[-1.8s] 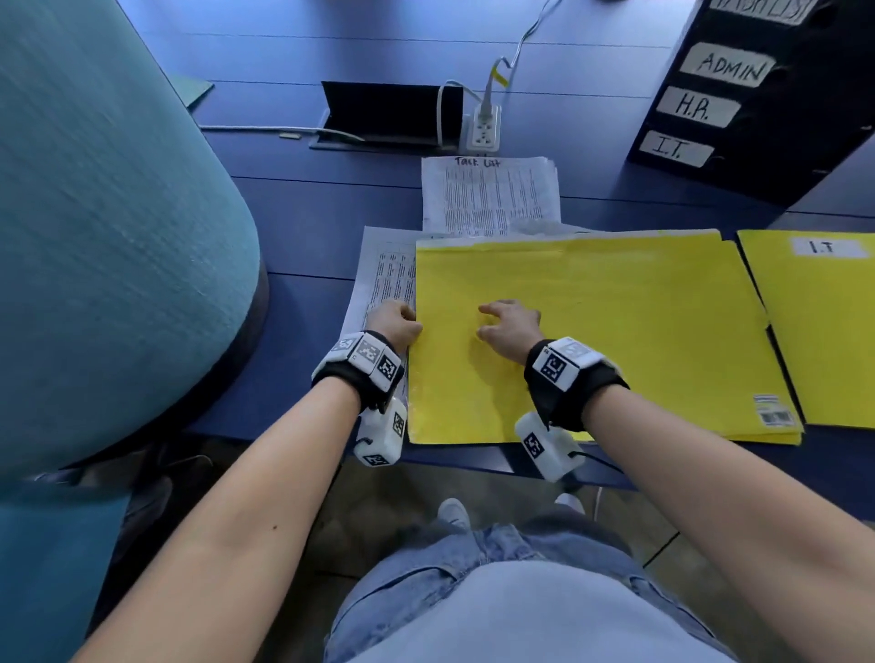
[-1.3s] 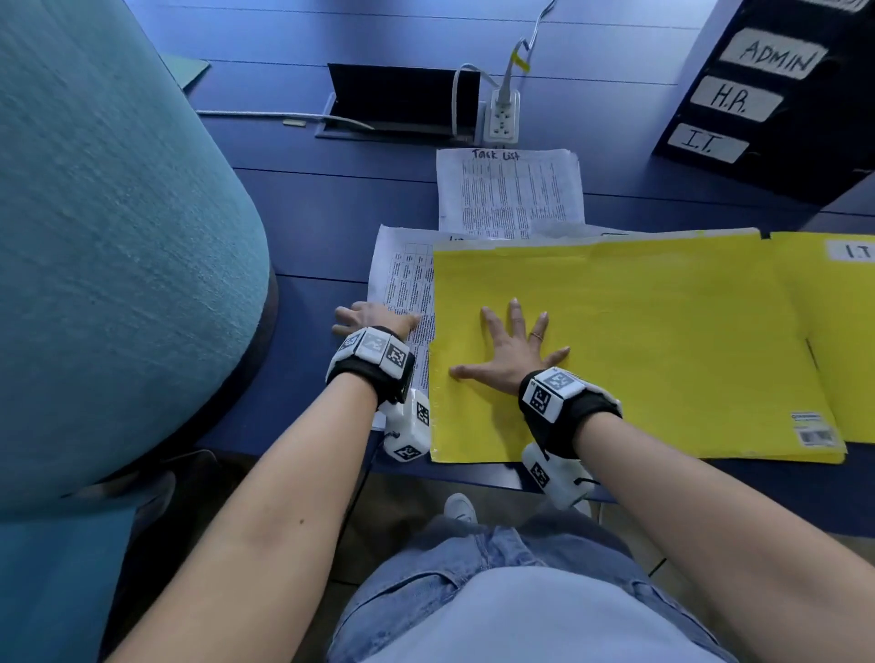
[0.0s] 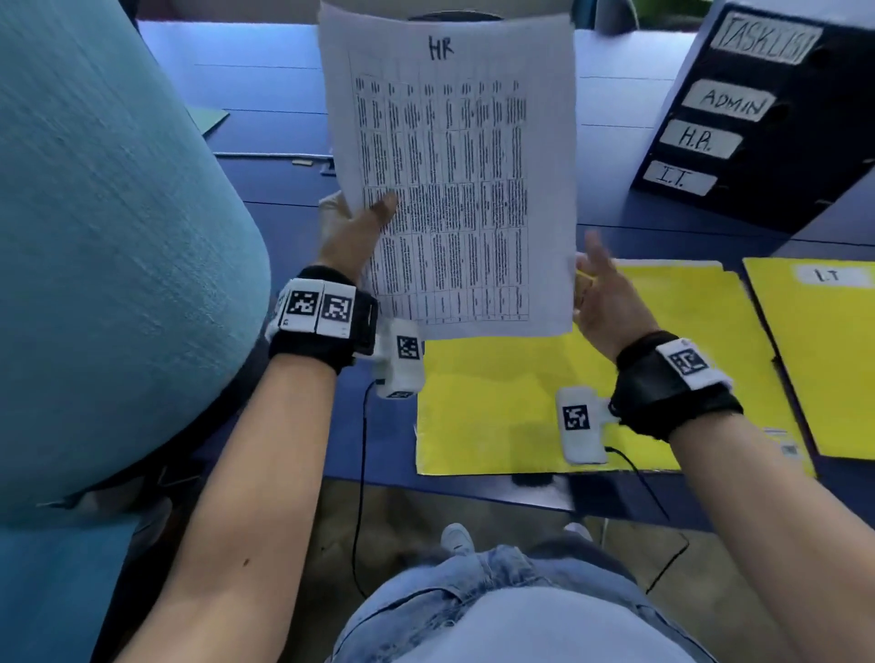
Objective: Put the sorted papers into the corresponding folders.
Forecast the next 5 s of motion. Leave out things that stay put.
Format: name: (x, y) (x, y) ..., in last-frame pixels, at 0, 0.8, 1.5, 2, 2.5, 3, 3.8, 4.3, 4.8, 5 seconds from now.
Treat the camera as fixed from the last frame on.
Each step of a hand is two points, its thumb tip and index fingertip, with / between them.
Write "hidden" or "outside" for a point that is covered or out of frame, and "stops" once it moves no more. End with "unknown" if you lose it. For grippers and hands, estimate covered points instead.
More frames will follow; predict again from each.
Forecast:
HR paper stack: (454, 178) (582, 209) (665, 350) (678, 359) (670, 359) (693, 353) (733, 306) hidden hidden hidden
yellow HR 1 folder: (602, 372) (602, 372) (602, 372) (602, 372) (602, 372) (577, 366) (778, 366) (813, 341) (764, 357) (766, 350)
left hand: (397, 198)/(379, 188) (523, 229)/(518, 213) (607, 343)/(574, 329) (641, 366)/(580, 315) (621, 353)/(561, 311) (464, 350)/(408, 354) (659, 234)/(674, 253) (668, 341)/(627, 316) (650, 350)/(583, 326) (626, 343)/(581, 315)
right hand: (583, 233)/(542, 249) (650, 234)/(654, 216) (731, 324)/(721, 310) (736, 342)/(730, 337) (739, 332)/(769, 308) (595, 374)/(598, 342) (644, 290)/(625, 299) (799, 322)/(788, 305) (749, 376)/(757, 361) (754, 361)/(759, 351)

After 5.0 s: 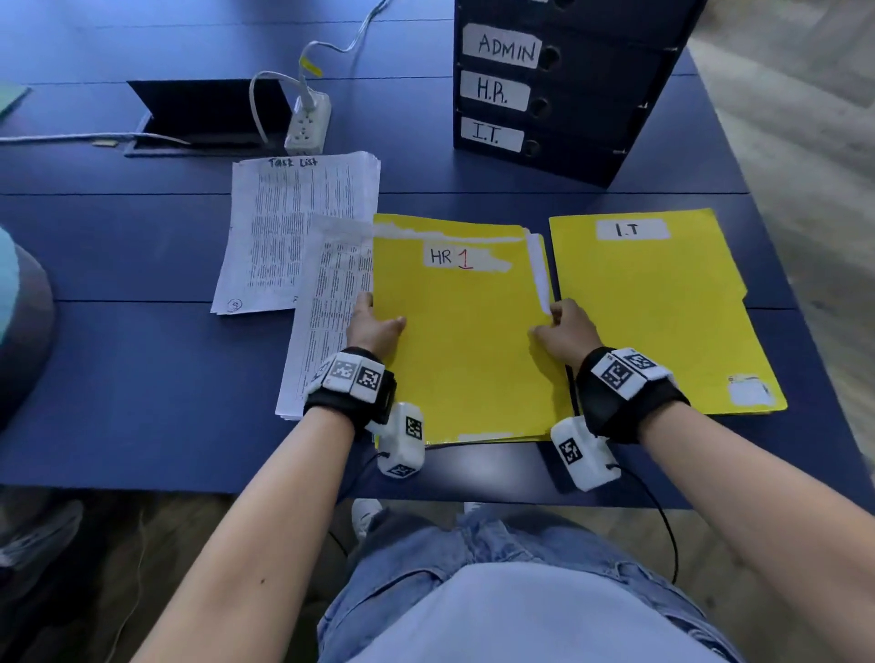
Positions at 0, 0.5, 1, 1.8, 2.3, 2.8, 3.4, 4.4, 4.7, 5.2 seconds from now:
yellow HR 1 folder: (469, 328) (458, 332) (459, 335) (490, 270) (632, 313) (574, 313) (570, 314) (600, 307) stops
Admin paper stack: (325, 312) (325, 312) (325, 312) (325, 312) (325, 312) (325, 312) (325, 312) (308, 278) (258, 309) (198, 338)
left hand: (403, 321)/(369, 295) (414, 303)/(369, 268) (408, 302)/(359, 277) (423, 236)/(407, 217) (557, 284)/(528, 261) (503, 297)/(479, 263) (505, 300)/(484, 280) (327, 314)/(325, 301) (226, 306)/(227, 293) (151, 342)/(130, 337)
right hand: (533, 328)/(548, 316) (532, 303)/(540, 304) (541, 284)/(534, 298) (583, 242)/(593, 240) (719, 289)/(732, 292) (660, 289)/(668, 296) (612, 293)/(658, 268) (323, 324)/(347, 275) (301, 342)/(314, 288) (249, 356)/(267, 308)

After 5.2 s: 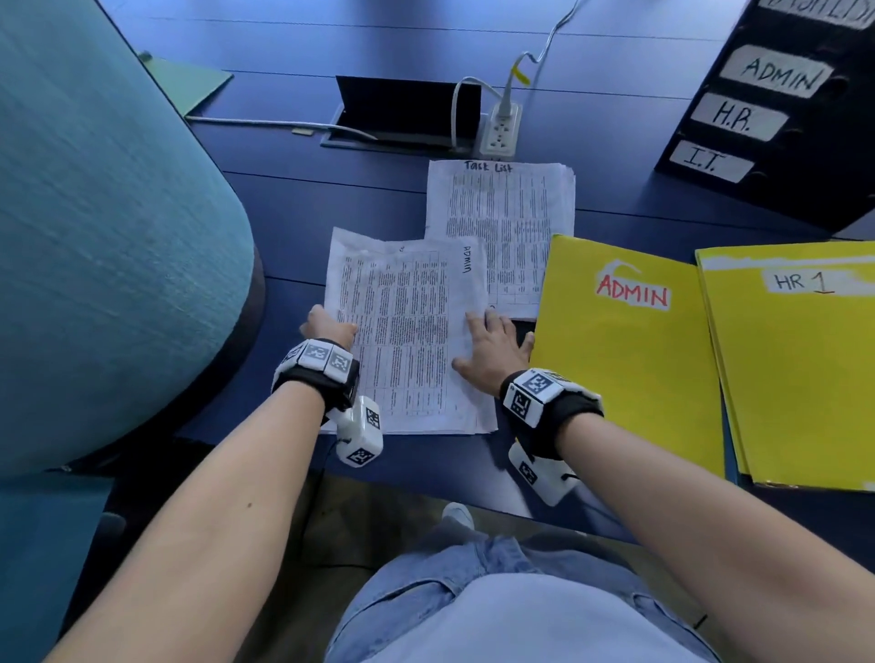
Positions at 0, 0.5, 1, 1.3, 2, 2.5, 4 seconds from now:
yellow ADMIN folder: (632, 355) (621, 350) (607, 336) (606, 353) (622, 340) (637, 333) (538, 364)
left hand: (352, 328)/(329, 320) (515, 318)/(518, 327) (517, 316)/(505, 301) (513, 338)/(504, 306) (522, 310)/(514, 300) (525, 280)/(519, 280) (399, 322)/(399, 300)
right hand: (454, 358)/(469, 311) (596, 332)/(603, 302) (667, 358)/(687, 341) (670, 351)/(674, 360) (680, 339)/(691, 342) (686, 332)/(696, 324) (469, 333)/(472, 300)

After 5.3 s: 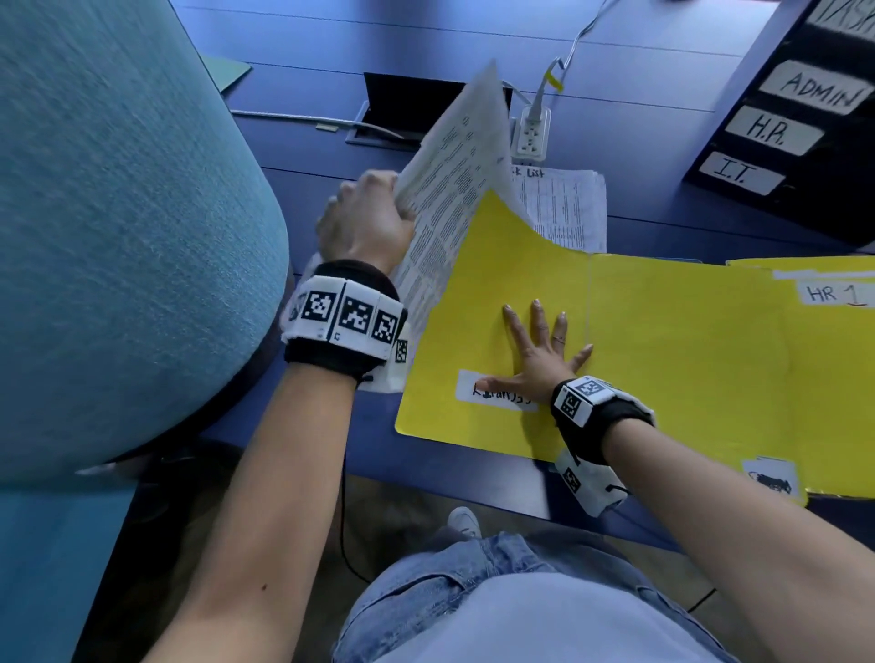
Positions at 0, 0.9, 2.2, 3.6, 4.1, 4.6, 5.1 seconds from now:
yellow ADMIN folder: (595, 349) (595, 349) (595, 349) (645, 218) (590, 321) (575, 332) (594, 357)
Admin paper stack: (440, 205) (529, 355) (604, 307) (631, 346) (718, 306) hidden hidden
left hand: (405, 195)/(403, 185) (479, 338)/(459, 336) (463, 352)/(397, 340) (615, 239)/(616, 220) (713, 321)/(687, 303) (616, 362)/(610, 351) (545, 341)/(494, 313)
right hand: (472, 388)/(502, 309) (592, 370)/(596, 346) (640, 346)/(639, 347) (643, 355)/(669, 347) (723, 329)/(668, 359) (641, 378)/(660, 383) (680, 361)/(674, 358)

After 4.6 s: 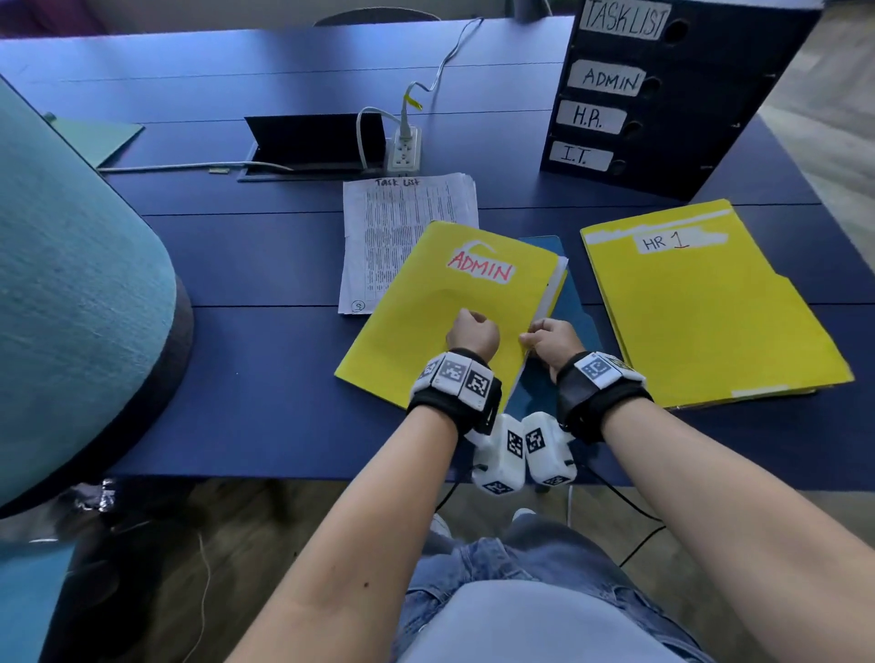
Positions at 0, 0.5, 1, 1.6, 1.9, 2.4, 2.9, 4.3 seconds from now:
yellow ADMIN folder: (451, 312) (473, 330) (477, 328) (572, 234) (674, 268) (680, 308) (692, 291) (692, 291)
blue TASK LIST folder: (567, 301) (567, 301) (567, 301) (567, 301) (567, 301) (567, 301) (567, 301) (514, 273)
left hand: (481, 329)/(481, 322) (428, 325)/(384, 309) (427, 338)/(412, 319) (505, 252)/(497, 234) (600, 292)/(595, 289) (624, 307)/(585, 274) (604, 298)/(576, 280) (437, 290)/(429, 284)
right hand: (518, 342)/(527, 341) (548, 321)/(543, 319) (535, 314)/(550, 309) (657, 221)/(667, 221) (760, 229)/(767, 228) (734, 279)/(760, 280) (694, 289)/(758, 254) (554, 286)/(576, 295)

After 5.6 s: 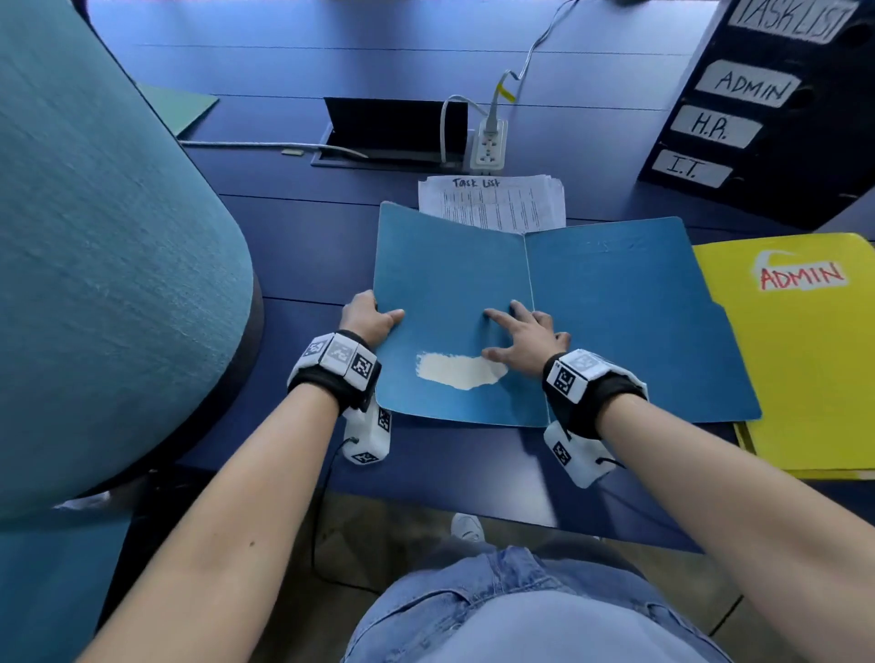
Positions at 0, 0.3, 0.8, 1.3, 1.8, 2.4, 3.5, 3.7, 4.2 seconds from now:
blue TASK LIST folder: (536, 321) (536, 326) (537, 365) stops
Task List paper stack: (492, 204) (492, 204) (492, 204) (492, 198) (497, 202) (530, 51) (595, 167) (604, 226) (573, 243)
left hand: (401, 312)/(392, 307) (399, 334)/(380, 337) (434, 214)/(421, 214) (458, 232)/(432, 222) (471, 254)/(435, 226) (466, 57)/(435, 46) (524, 178)/(518, 160) (538, 257)/(526, 245) (497, 366)/(458, 308)
right hand: (482, 351)/(485, 309) (484, 348)/(487, 311) (485, 298)/(496, 268) (541, 213)/(563, 215) (530, 219)/(532, 202) (588, 16)/(609, 9) (666, 184)/(696, 151) (651, 260)/(663, 243) (624, 295)/(615, 291)

